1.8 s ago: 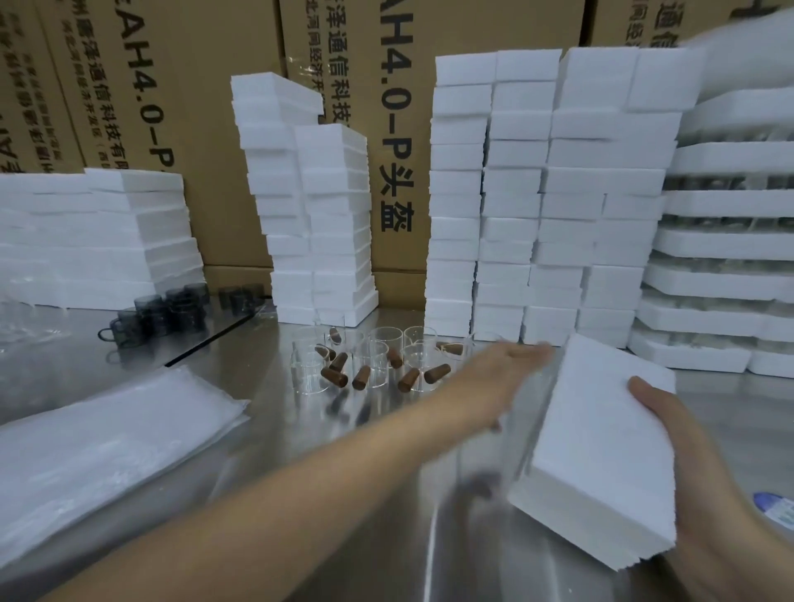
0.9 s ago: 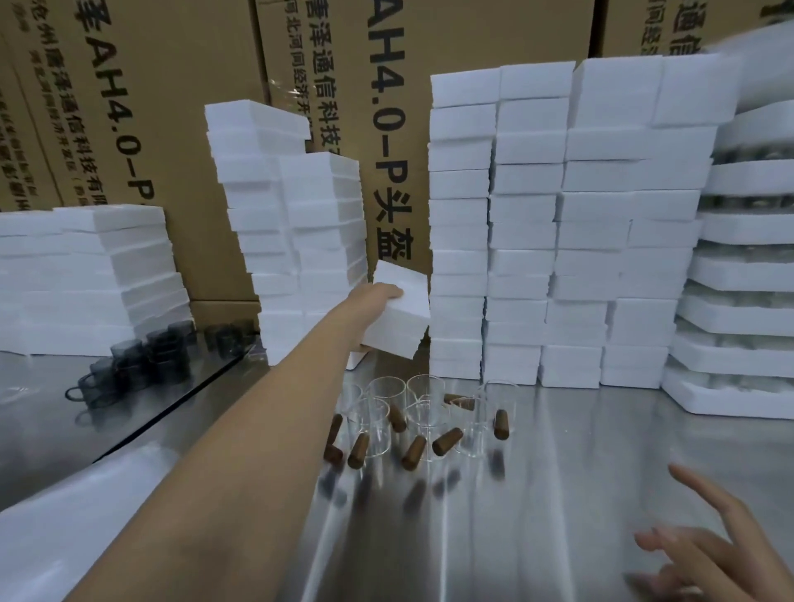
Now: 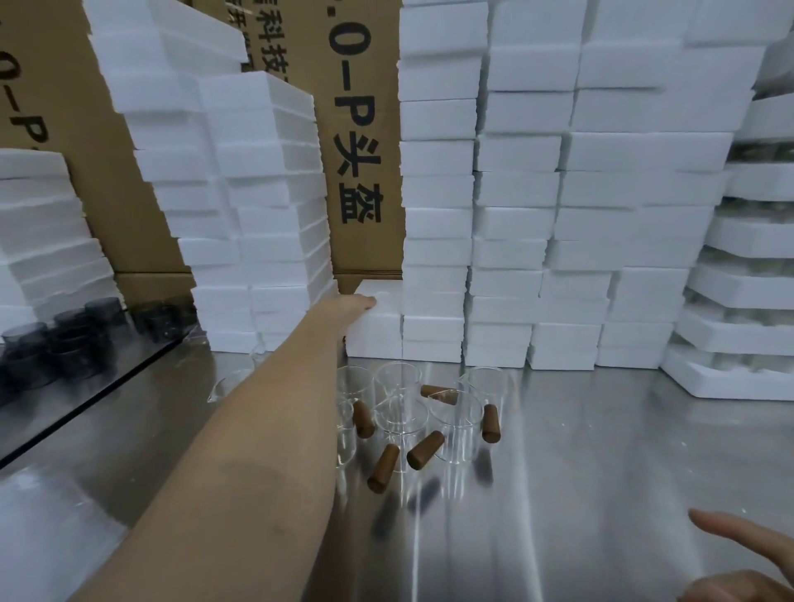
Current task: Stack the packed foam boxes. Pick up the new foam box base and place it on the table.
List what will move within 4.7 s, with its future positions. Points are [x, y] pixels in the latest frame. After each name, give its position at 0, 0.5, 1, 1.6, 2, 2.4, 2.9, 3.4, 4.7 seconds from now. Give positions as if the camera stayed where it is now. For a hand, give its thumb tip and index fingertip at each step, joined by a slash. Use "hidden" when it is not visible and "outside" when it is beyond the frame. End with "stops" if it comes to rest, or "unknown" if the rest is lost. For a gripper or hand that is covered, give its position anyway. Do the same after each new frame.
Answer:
white foam box base: [257, 92] [257, 92] [257, 92] [271, 108] [286, 126] [312, 156] [647, 538] outside outside
white foam box lid: [261, 127] [261, 127] [261, 127] [272, 150] [285, 176] [309, 222] outside outside outside

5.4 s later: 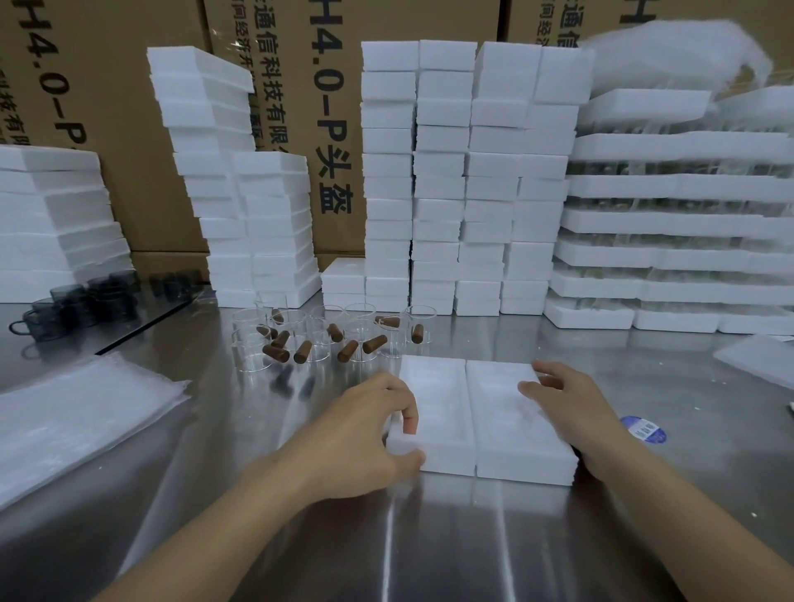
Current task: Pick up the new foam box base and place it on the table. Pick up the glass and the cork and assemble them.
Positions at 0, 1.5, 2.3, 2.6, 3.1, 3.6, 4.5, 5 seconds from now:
white foam box base: [435, 413] [468, 400] stops
white foam box lid: [519, 420] [564, 399] stops
glass cup with wooden handle: [421, 325] [421, 325] [421, 325] [421, 325] [422, 327] [446, 316] [393, 296] [418, 300]
clear bubble wrap sheet: hidden [61, 399] [264, 472] [295, 447] stops
left hand: [431, 456]/[413, 432] [45, 354]/[66, 368] [374, 419]/[381, 399] [373, 388]/[388, 365] [374, 379]/[383, 381] [370, 375]/[371, 365] [389, 331]/[349, 285] [413, 352]/[374, 272]
right hand: [522, 379]/[529, 360] [434, 420]/[441, 424] [477, 390]/[494, 404] [437, 330]/[432, 336] [413, 345]/[421, 331] [465, 314]/[467, 314] [457, 326]/[467, 310] [492, 291]/[487, 299]

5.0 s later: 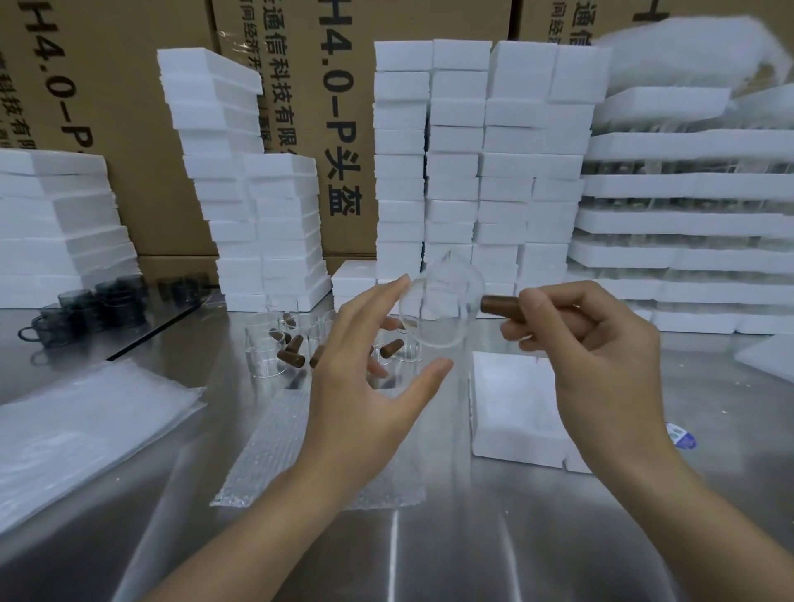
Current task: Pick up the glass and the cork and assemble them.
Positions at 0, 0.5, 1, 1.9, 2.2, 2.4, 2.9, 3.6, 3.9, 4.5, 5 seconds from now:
glass cup with wooden handle: [443, 304] [447, 315] [435, 321] [455, 341] [460, 354] [459, 353] [439, 328] [457, 325] [454, 332] [439, 376] [444, 357]
clear bubble wrap sheet: [316, 456] [316, 456] [316, 456] [316, 456] [316, 456] [316, 456] [316, 456] [321, 456] [323, 456] [376, 418] [399, 335]
left hand: [445, 358]/[404, 276] [443, 351]/[407, 268] [445, 358]/[409, 274] [457, 378]/[417, 290] [469, 389]/[433, 298] [461, 388]/[441, 320] [440, 354]/[444, 331] [413, 423]/[371, 434] [397, 408]/[376, 426] [419, 360]/[415, 372] [454, 380]/[453, 374]
right hand: [528, 294]/[523, 303] [527, 293]/[502, 318] [512, 305]/[505, 306] [467, 376]/[484, 310] [458, 391]/[471, 309] [447, 389]/[476, 290] [456, 363]/[438, 389] [474, 359]/[463, 375] [471, 362]/[462, 383] [454, 389]/[461, 411] [461, 384]/[456, 397]

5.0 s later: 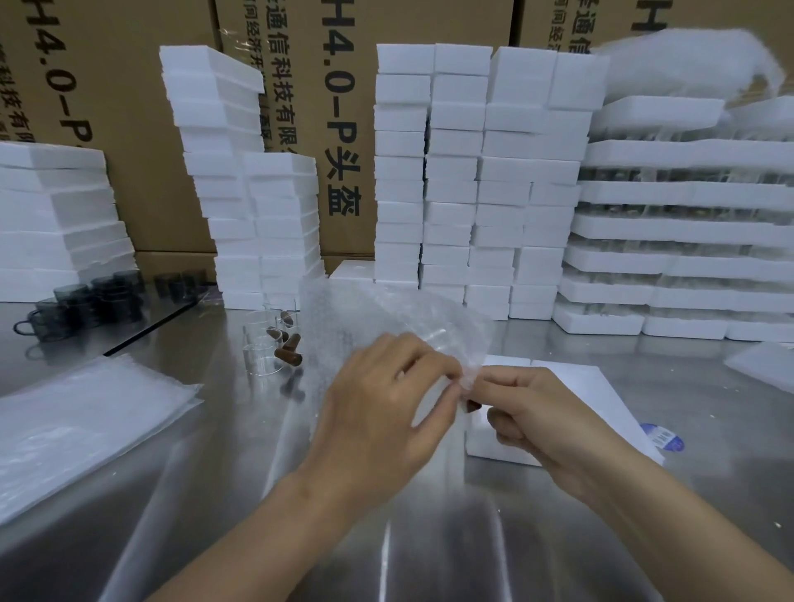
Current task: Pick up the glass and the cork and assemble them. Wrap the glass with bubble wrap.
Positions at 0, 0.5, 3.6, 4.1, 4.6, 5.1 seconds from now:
glass cup with wooden handle: [440, 357] [440, 329] [392, 356] [374, 349] [402, 393] [405, 393]
clear bubble wrap sheet: [397, 335] [420, 344] [416, 371] [405, 354] [418, 396] [422, 390]
left hand: [450, 380]/[448, 374] [361, 282]/[354, 260] [359, 288]/[390, 301] [362, 287]/[371, 289] [422, 330]/[413, 341] [415, 326]/[432, 348]
right hand: [456, 384]/[452, 397] [467, 374]/[459, 381] [448, 419]/[429, 375] [491, 321]/[501, 279] [484, 394]/[460, 371] [429, 393]/[450, 330]

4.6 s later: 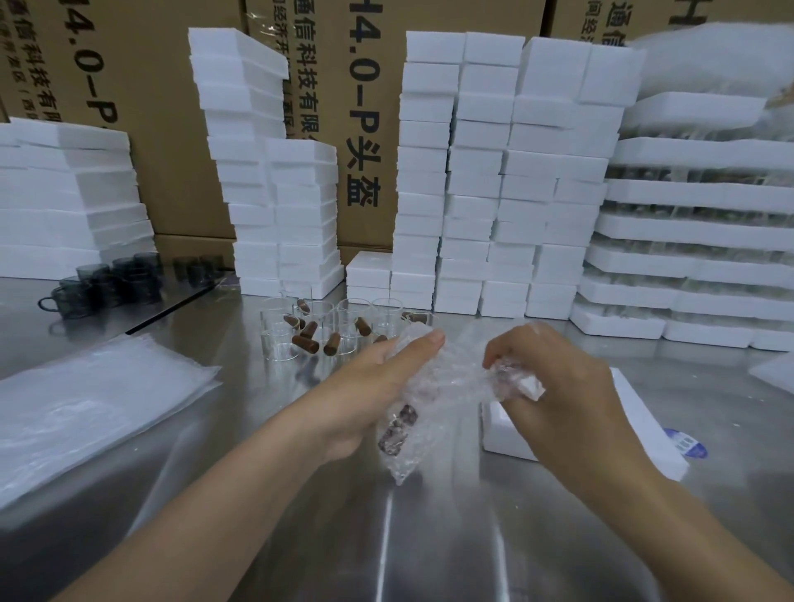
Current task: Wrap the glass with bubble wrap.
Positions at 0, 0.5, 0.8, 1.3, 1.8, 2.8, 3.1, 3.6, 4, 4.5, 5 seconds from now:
white foam box base: [506, 431] [506, 431] [506, 431] [506, 431] [506, 431] [506, 431] [506, 431] [506, 431] [506, 431] [525, 384] [450, 413]
glass cup with wooden handle: [424, 385] [428, 384] [433, 382] [426, 376] [436, 388] [425, 382] [431, 368] [439, 401] [464, 378] [417, 338] [415, 342]
clear bubble wrap sheet: [447, 387] [452, 381] [457, 372] [432, 383] [440, 396] [423, 385] [429, 373] [438, 405] [467, 381] [417, 334] [416, 339]
left hand: [450, 321]/[434, 333] [441, 317]/[454, 341] [435, 318]/[453, 351] [421, 309]/[437, 338] [448, 319]/[456, 345] [408, 320]/[448, 360] [445, 345]/[436, 348] [407, 338]/[460, 374] [443, 326]/[458, 353] [411, 323]/[410, 324] [423, 349]/[406, 312]
right hand: [506, 390]/[486, 364] [454, 385]/[478, 322] [478, 363]/[500, 347] [441, 383]/[438, 373] [460, 386]/[458, 378] [406, 447]/[414, 349] [403, 460]/[403, 400] [406, 466]/[414, 368] [452, 395]/[472, 315] [477, 407]/[488, 386] [512, 427]/[494, 423]

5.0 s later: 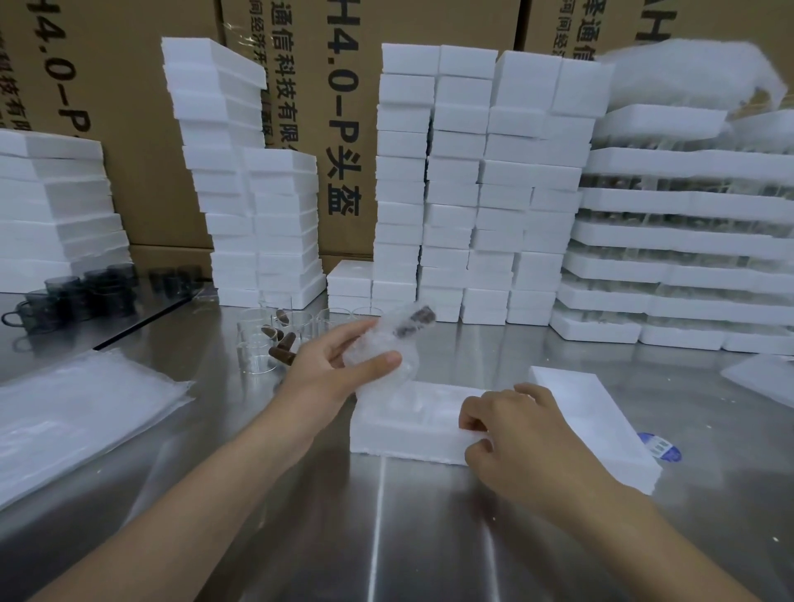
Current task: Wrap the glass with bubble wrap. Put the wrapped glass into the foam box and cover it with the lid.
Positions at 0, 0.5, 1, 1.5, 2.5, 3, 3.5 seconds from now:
white foam box base: [422, 425] [422, 426] [421, 426] [422, 428] [440, 418] stops
white foam box lid: [598, 422] [598, 422] [598, 422] [598, 422] [576, 410] [481, 295] [452, 332]
glass cup with wooden handle: [385, 354] [401, 377] [394, 388] [413, 396] [424, 392] stops
clear bubble wrap sheet: [387, 350] [403, 375] [398, 388] [416, 395] [422, 390] stops
left hand: [397, 359]/[382, 321] [421, 398]/[401, 350] [406, 407]/[400, 360] [412, 395]/[416, 352] [409, 394]/[406, 340] [448, 389]/[402, 293] [414, 372]/[374, 300]
right hand: [489, 436]/[471, 432] [485, 434]/[464, 426] [486, 430]/[463, 424] [479, 433]/[450, 420] [560, 404]/[554, 369] [469, 357]/[477, 321] [534, 318]/[520, 322]

